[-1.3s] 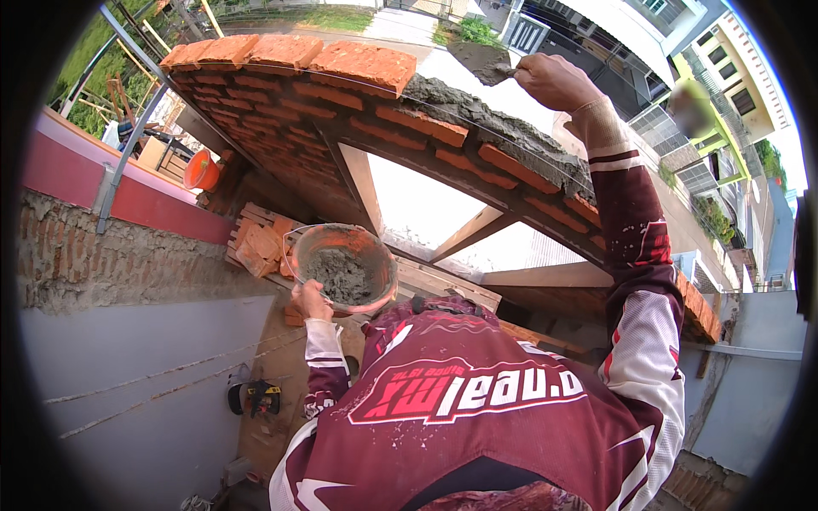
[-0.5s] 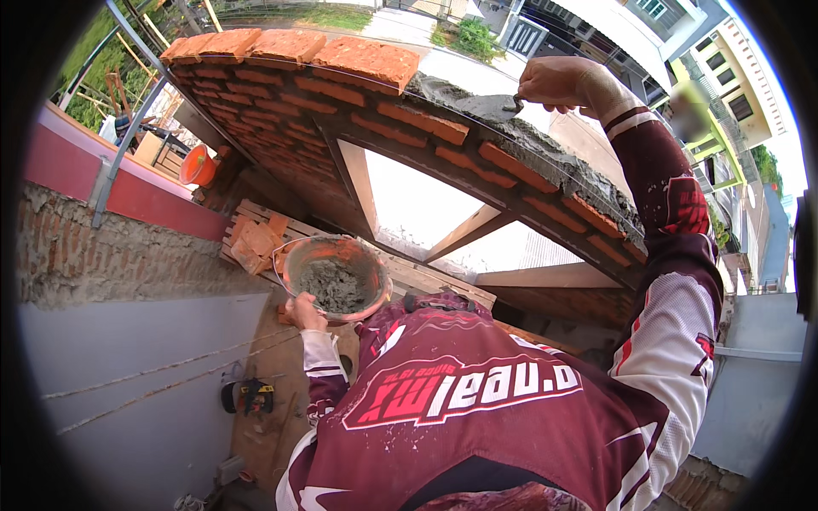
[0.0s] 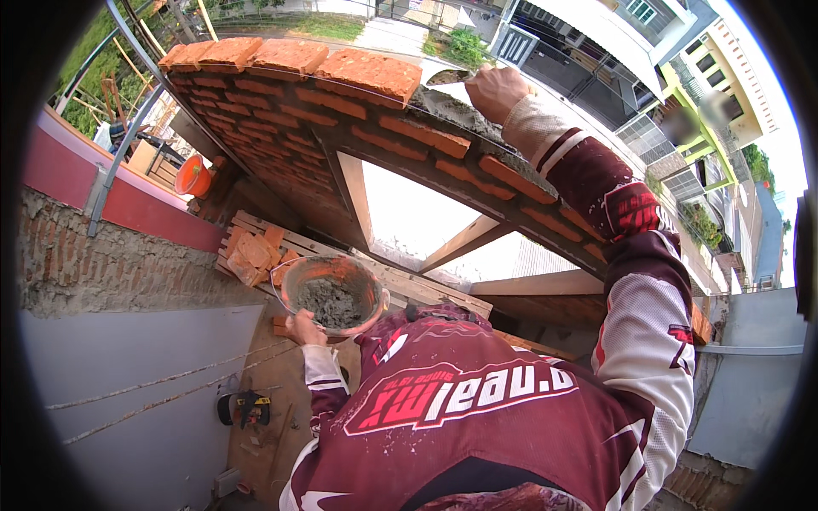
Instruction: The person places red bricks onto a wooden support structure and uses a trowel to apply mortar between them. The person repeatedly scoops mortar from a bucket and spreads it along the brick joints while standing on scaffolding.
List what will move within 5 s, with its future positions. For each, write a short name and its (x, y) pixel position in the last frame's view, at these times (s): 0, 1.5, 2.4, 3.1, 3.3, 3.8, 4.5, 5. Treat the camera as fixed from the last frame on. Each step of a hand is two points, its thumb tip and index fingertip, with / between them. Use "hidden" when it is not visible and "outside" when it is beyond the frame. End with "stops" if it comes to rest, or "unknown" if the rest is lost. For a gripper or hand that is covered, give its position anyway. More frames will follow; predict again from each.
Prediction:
orange mortar bucket: (331, 295) (382, 256) (379, 252) (356, 265) (339, 279) (323, 297) (329, 299) (331, 301)
steel masonry trowel: (455, 91) (386, 283) (398, 240) (400, 249) (387, 255) (422, 185) (431, 167) (414, 208)
left hand: (307, 314)/(300, 307) (352, 246)/(356, 230) (346, 247)/(349, 230) (323, 275)/(322, 267) (311, 294)/(306, 284) (296, 312)/(291, 307) (301, 316)/(292, 304) (304, 320)/(299, 311)
right hand: (482, 91)/(488, 92) (409, 293)/(417, 297) (441, 258)/(441, 254) (440, 269)/(445, 256) (437, 258)/(436, 249) (452, 207)/(457, 205) (458, 195)/(465, 182) (461, 212)/(462, 208)

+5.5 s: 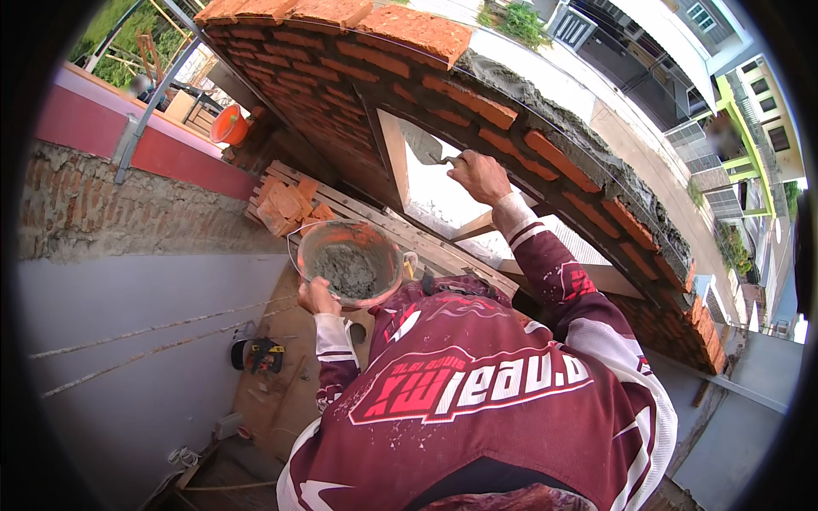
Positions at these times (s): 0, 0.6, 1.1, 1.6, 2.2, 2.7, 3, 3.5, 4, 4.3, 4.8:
orange mortar bucket: (349, 263) (347, 265) (356, 263) (377, 237) (405, 219) (420, 212) (418, 217) (419, 212) (416, 212) (373, 229) (319, 280)
steel masonry trowel: (426, 148) (448, 133) (451, 217) (439, 230) (416, 235) (414, 243) (432, 211) (427, 231) (415, 248) (400, 214) (422, 104)
left hand: (321, 281)/(316, 275) (321, 285)/(316, 278) (328, 278)/(321, 269) (347, 246)/(343, 230) (374, 210)/(379, 199) (393, 202)/(400, 185) (387, 208)/(393, 194) (386, 203)/(390, 190) (384, 205)/(387, 189) (341, 242)/(335, 226) (296, 299)/(289, 291)
right hand: (452, 172)/(460, 163) (472, 161)/(482, 149) (506, 215)/(505, 205) (480, 235)/(485, 232) (444, 250)/(441, 242) (443, 254)/(444, 251) (470, 232)/(467, 224) (462, 247)/(458, 237) (442, 256)/(452, 251) (440, 230)/(448, 218) (448, 120)/(455, 134)

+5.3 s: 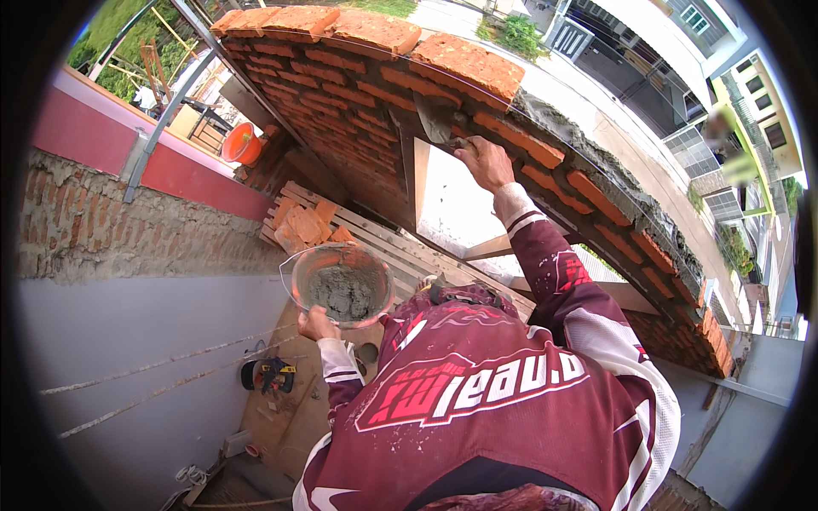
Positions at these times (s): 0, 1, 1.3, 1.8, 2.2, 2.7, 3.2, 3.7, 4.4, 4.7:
orange mortar bucket: (343, 285) (341, 290) (333, 302) (332, 295) (339, 290) (342, 285) (364, 279) (415, 258) (479, 253) (495, 254)
steel masonry trowel: (437, 126) (390, 195) (427, 120) (399, 114) (453, 136) (511, 162) (509, 233) (514, 245) (481, 282) (508, 244)
left hand: (319, 309)/(311, 301) (317, 314)/(312, 308) (314, 326)/(309, 322) (312, 319)/(305, 314) (315, 311)/(310, 307) (317, 305)/(311, 301) (336, 297)/(329, 291) (385, 271)/(377, 257) (452, 243)/(455, 220) (469, 247)/(475, 233)
right hand: (460, 155)/(470, 146) (440, 192)/(440, 185) (460, 135)/(466, 136) (423, 136)/(433, 126) (477, 162)/(487, 152) (537, 195)/(546, 183) (560, 238)/(558, 227) (551, 266)/(549, 258) (499, 299)/(497, 293) (522, 276)/(524, 277)

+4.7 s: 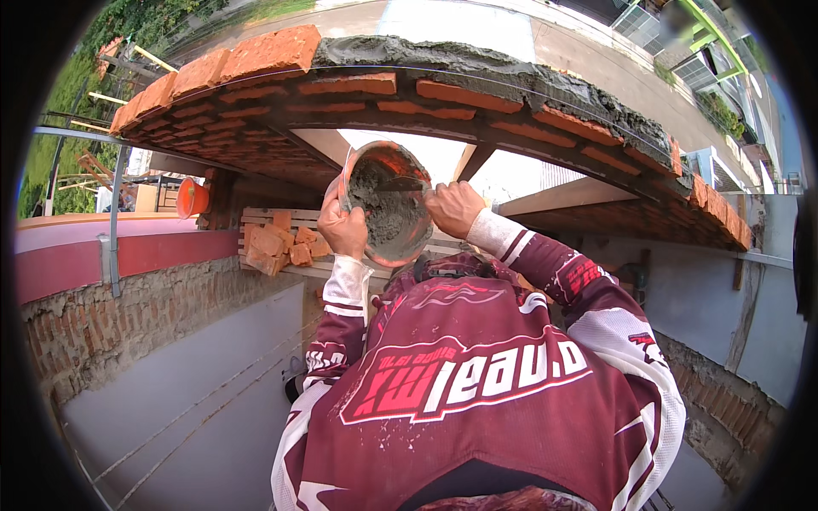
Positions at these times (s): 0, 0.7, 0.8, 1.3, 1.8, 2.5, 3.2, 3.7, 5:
orange mortar bucket: (385, 203) (384, 202) (387, 207) (385, 203) (383, 218) (377, 245) (371, 243) (371, 249) (378, 276)
steel masonry trowel: (405, 185) (403, 218) (397, 240) (409, 187) (425, 220) (509, 158) (489, 132) (509, 141) (532, 144)
left hand: (352, 208)/(354, 192) (357, 207)/(356, 189) (359, 206)/(358, 189) (358, 204)/(357, 191) (352, 229)/(345, 214) (349, 265)/(340, 258) (340, 263)/(330, 254) (343, 272)/(336, 268) (356, 312)/(351, 312)
right hand: (434, 212)/(439, 211) (436, 228)/(440, 223) (426, 240)/(428, 237) (449, 208)/(453, 204) (469, 235)/(471, 222) (550, 185)/(552, 175) (524, 154)/(528, 140) (550, 174)/(552, 155) (566, 172)/(567, 158)

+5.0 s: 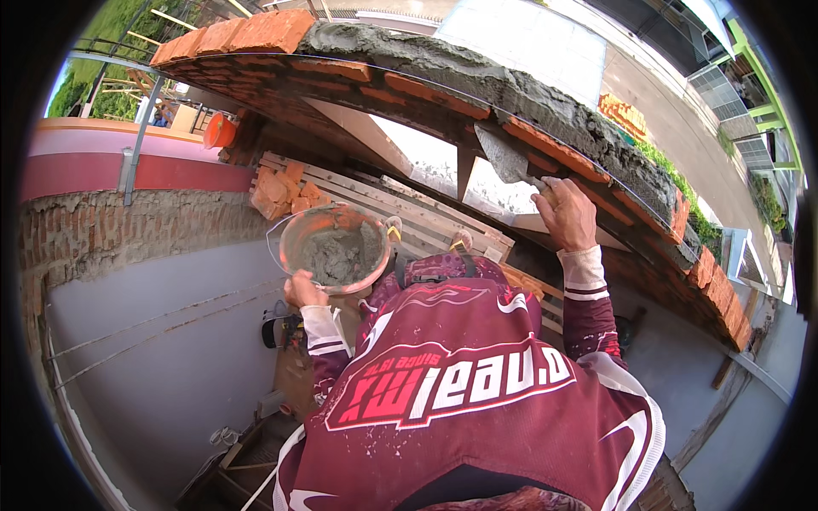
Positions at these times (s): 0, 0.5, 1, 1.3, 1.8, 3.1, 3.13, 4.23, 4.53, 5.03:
orange mortar bucket: (335, 248) (339, 251) (330, 256) (318, 257) (283, 233) (248, 175) (248, 172) (209, 157) (209, 155) (209, 141)
steel masonry trowel: (506, 158) (475, 143) (475, 155) (485, 185) (410, 180) (278, 157) (279, 156) (208, 135) (211, 148) (238, 125)
left hand: (304, 274)/(302, 272) (308, 281)/(309, 279) (303, 285)/(302, 285) (295, 283)/(292, 287) (267, 256)/(265, 256) (242, 188)/(245, 189) (243, 184)/(245, 186) (199, 167)/(201, 160) (196, 162)/(197, 157) (201, 145)/(201, 150)
right hand: (535, 198)/(544, 183) (513, 184)/(519, 173) (493, 198)/(506, 181) (509, 218)/(519, 202) (432, 201)/(443, 185) (288, 168)/(290, 154) (288, 168)/(290, 154) (216, 140)/(218, 135) (224, 144)/(229, 140) (247, 136)/(254, 133)

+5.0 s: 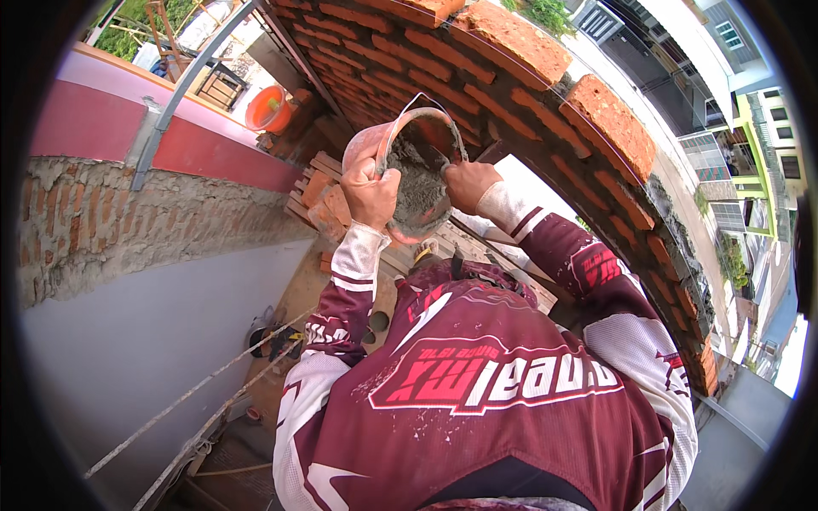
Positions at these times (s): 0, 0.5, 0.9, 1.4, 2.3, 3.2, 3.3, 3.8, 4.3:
orange mortar bucket: (412, 174) (416, 176) (464, 199) (528, 236) (586, 279) (554, 267) (553, 266) (561, 270) (523, 273)
steel masonry trowel: (433, 158) (428, 189) (456, 236) (562, 233) (584, 289) (542, 295) (545, 297) (597, 291) (706, 316)
left hand: (390, 173)/(386, 179) (380, 178)/(379, 181) (433, 192)/(425, 196) (503, 225)/(506, 223) (568, 280)/(567, 277) (538, 261)/(537, 263) (532, 258)/(536, 250) (539, 271)/(538, 258) (501, 279)/(497, 276)
right hand: (455, 185)/(462, 184) (461, 212)/(454, 190) (467, 251)/(470, 262) (564, 269)/(568, 262) (591, 312)/(591, 310) (558, 308)/(556, 311) (568, 310)/(564, 318) (621, 309)/(615, 318) (718, 344)/(707, 346)

